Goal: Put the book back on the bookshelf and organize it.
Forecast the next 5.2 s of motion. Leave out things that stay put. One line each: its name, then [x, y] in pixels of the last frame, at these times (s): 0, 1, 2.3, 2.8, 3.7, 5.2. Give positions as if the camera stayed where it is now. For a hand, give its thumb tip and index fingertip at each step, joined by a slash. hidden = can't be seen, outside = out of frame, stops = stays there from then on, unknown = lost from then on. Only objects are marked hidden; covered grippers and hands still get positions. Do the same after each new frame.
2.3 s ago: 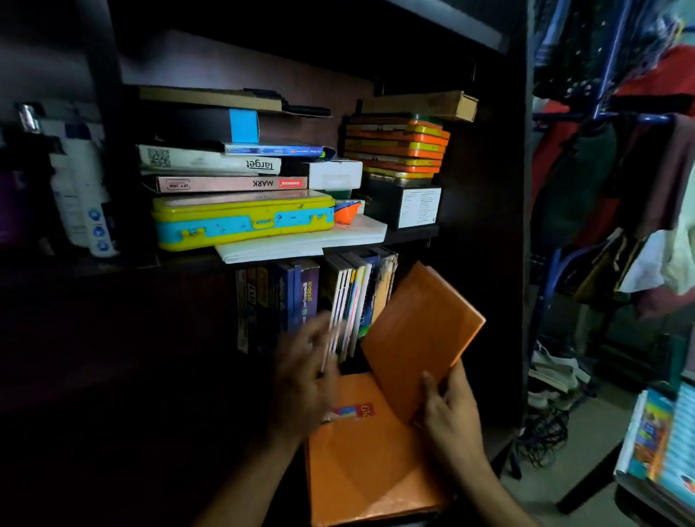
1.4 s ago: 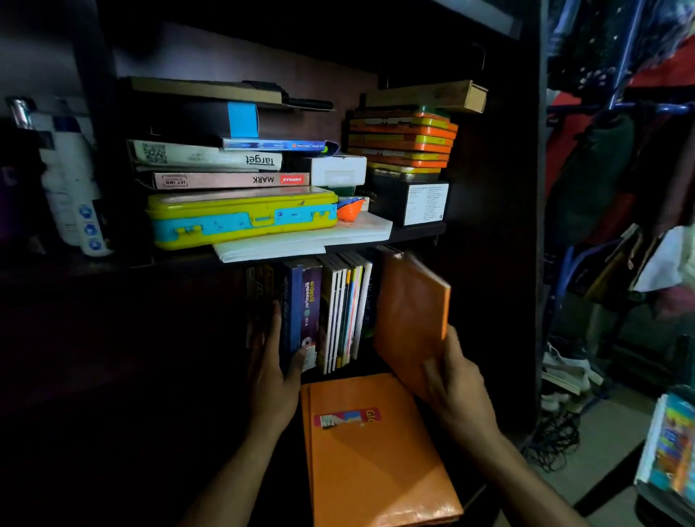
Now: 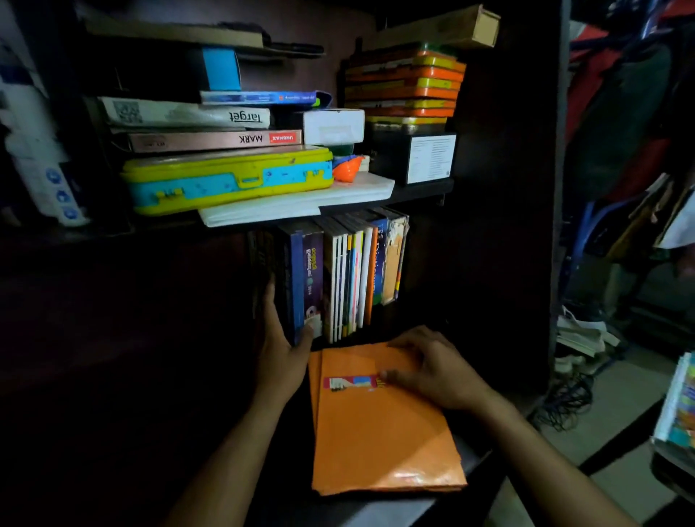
orange notebook with picture label: [386, 418] [454, 291] [418, 280] [397, 273] [384, 247] [376, 260]
orange notebook with sunburst label: [315, 386] [315, 386] [315, 386] [315, 386] [315, 386] [366, 414]
left hand: [316, 318]/[270, 277] [400, 368]/[423, 336] [303, 312]/[271, 277] [302, 309]/[275, 275] [302, 312]/[275, 277] [309, 312]/[262, 282]
right hand: [383, 374]/[388, 346] [415, 346]/[431, 301] [440, 328]/[438, 311] [416, 316]/[412, 286] [372, 289]/[368, 270] [374, 358]/[393, 340]

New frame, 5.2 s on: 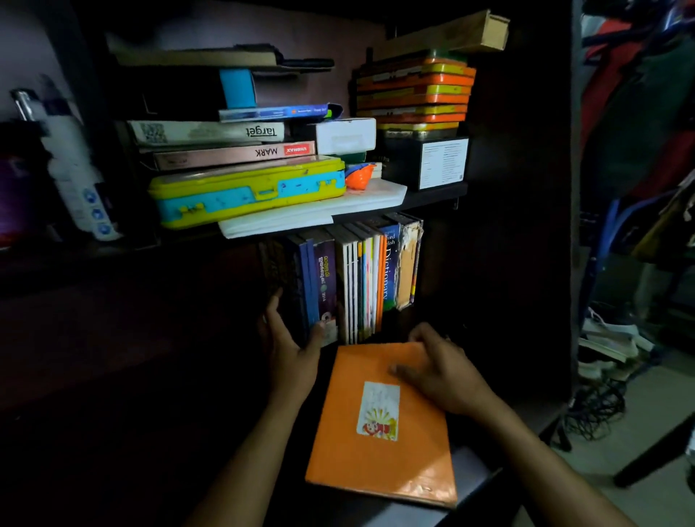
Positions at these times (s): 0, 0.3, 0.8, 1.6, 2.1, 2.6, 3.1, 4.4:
orange notebook with sunburst label: [383, 420] [397, 387] [398, 360] [498, 262] [417, 298] [392, 283] [391, 280] [386, 277]
left hand: [325, 319]/[280, 290] [342, 318]/[329, 344] [364, 338]/[377, 302] [328, 312]/[272, 279] [330, 322]/[280, 284] [311, 324]/[276, 282] [307, 323]/[273, 278] [324, 323]/[289, 284]
right hand: [391, 364]/[409, 345] [424, 328]/[441, 325] [413, 338]/[444, 287] [495, 310]/[508, 320] [423, 338]/[432, 292] [393, 308]/[391, 277] [384, 314]/[393, 279] [383, 293]/[384, 279]

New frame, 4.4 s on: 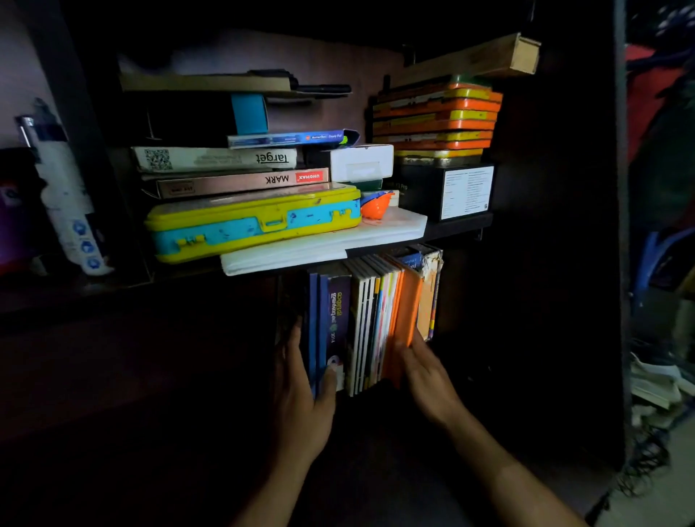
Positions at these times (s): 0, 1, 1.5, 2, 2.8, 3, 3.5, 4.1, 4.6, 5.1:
orange notebook with sunburst label: [405, 317] [395, 301] [402, 312] stops
left hand: [334, 363]/[297, 319] [341, 369]/[281, 322] [343, 368]/[294, 319] [330, 367]/[296, 322] [334, 373]/[300, 314] [336, 368]/[294, 323] [334, 361]/[291, 324] [387, 452]/[377, 370] outside outside
right hand: [400, 331]/[400, 313] [391, 319]/[389, 312] [361, 332]/[410, 286] [371, 337]/[385, 319] [348, 357]/[389, 308] [346, 364]/[384, 311] [341, 356]/[382, 327] [417, 491]/[457, 409] outside outside

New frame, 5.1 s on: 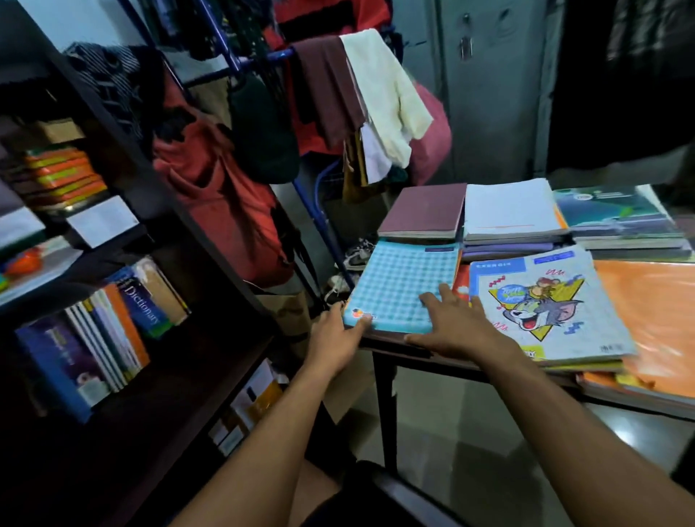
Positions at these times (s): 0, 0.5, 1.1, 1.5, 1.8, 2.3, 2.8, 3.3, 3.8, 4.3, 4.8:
Tom and Jerry notebook: [546, 305] [532, 317] [529, 289] [434, 346] [233, 395] outside outside outside outside outside outside
left hand: [367, 315]/[347, 308] [486, 353]/[474, 304] [484, 308]/[481, 292] [415, 333]/[436, 342] [204, 407]/[208, 364] outside outside outside outside outside outside
right hand: [403, 335]/[422, 292] [473, 316]/[473, 269] [537, 324]/[514, 296] [467, 377]/[440, 344] [290, 460]/[257, 419] outside/[55, 513] outside/[61, 517] outside outside outside outside

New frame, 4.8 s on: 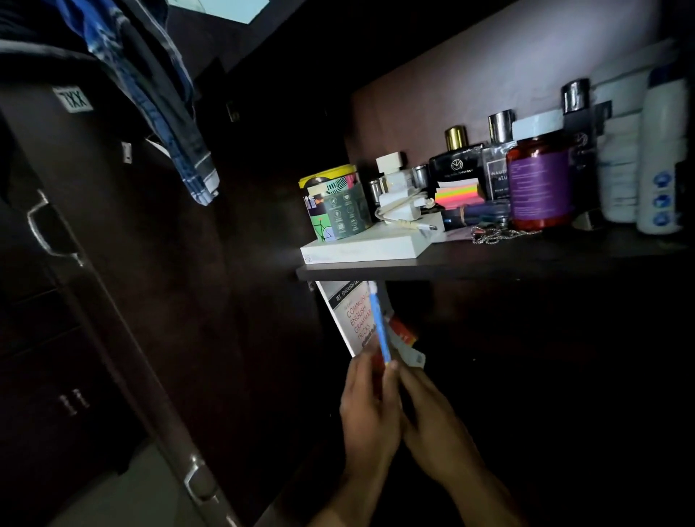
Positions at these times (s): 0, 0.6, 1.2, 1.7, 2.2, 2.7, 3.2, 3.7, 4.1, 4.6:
Tom and Jerry notebook: [382, 328] [354, 323] [348, 327] [343, 359] stops
left hand: [393, 363]/[388, 342] [381, 357]/[345, 336] [380, 375]/[356, 352] unknown
right hand: [386, 383]/[383, 354] [377, 374]/[375, 352] [406, 419]/[408, 380] unknown

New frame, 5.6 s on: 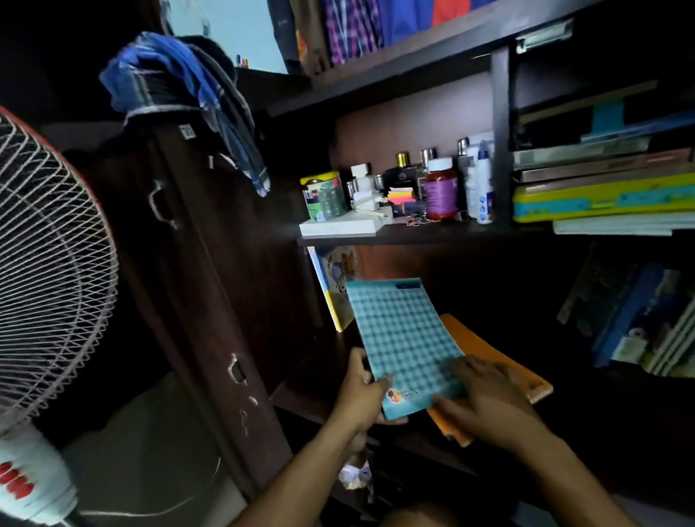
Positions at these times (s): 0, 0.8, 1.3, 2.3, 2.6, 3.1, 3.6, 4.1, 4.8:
blue checked notebook: [404, 343] [331, 288] [347, 282] [323, 254] stops
orange notebook with butterfly label: [489, 364] [455, 337] [453, 337] [360, 299] [337, 294] [352, 281] [353, 279] [353, 279] hidden
orange notebook with cartoon label: hidden [516, 361] [516, 361] [516, 361] [483, 355] [472, 346] [455, 342] [359, 304] [355, 287]
left hand: [388, 375]/[379, 362] [338, 328]/[329, 318] [349, 314]/[335, 314] [356, 315]/[353, 312] [334, 302]/[331, 294] [350, 281]/[326, 281] [389, 317]/[389, 317] [358, 305]/[339, 289] [343, 282]/[329, 265]
right hand: [435, 391]/[442, 357] [430, 367]/[423, 340] [431, 374]/[424, 335] [372, 349]/[373, 328] [390, 354]/[391, 323] [404, 338]/[392, 309] [382, 330]/[374, 319] [371, 373]/[371, 319] [406, 352]/[397, 330]

